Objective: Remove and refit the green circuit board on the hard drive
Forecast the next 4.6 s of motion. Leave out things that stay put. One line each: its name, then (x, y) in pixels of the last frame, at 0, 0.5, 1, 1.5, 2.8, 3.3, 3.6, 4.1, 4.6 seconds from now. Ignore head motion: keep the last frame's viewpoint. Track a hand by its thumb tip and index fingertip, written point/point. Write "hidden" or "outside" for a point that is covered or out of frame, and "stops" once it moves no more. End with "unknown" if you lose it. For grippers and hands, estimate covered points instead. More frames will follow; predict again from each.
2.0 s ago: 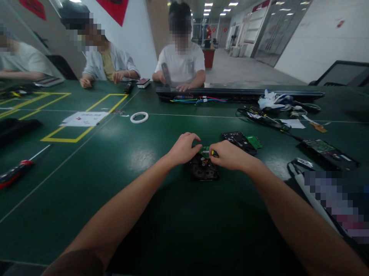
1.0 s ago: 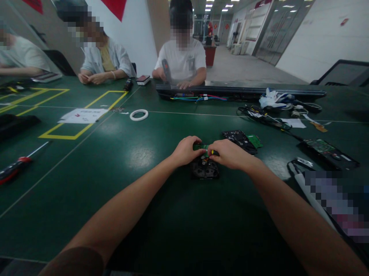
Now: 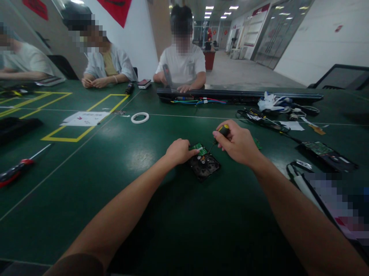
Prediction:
right hand: (214, 133)/(218, 132) (212, 133)/(216, 132) (212, 136)/(215, 132) (210, 137)/(212, 135) (212, 133)/(216, 125) (216, 132)/(218, 125) (215, 134)/(219, 126) (216, 132)/(221, 125) (219, 133)/(220, 122)

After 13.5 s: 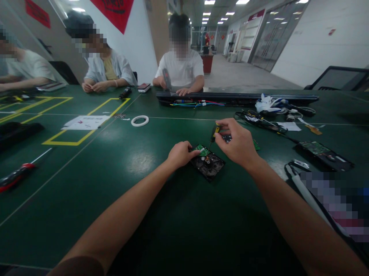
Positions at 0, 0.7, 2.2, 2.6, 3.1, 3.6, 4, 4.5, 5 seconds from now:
right hand: (218, 134)/(217, 124) (219, 132)/(218, 126) (218, 133)/(218, 125) (218, 132)/(218, 124) (218, 132)/(216, 124) (215, 136)/(211, 124) (212, 137)/(212, 126) (210, 138)/(214, 127) (216, 134)/(215, 124)

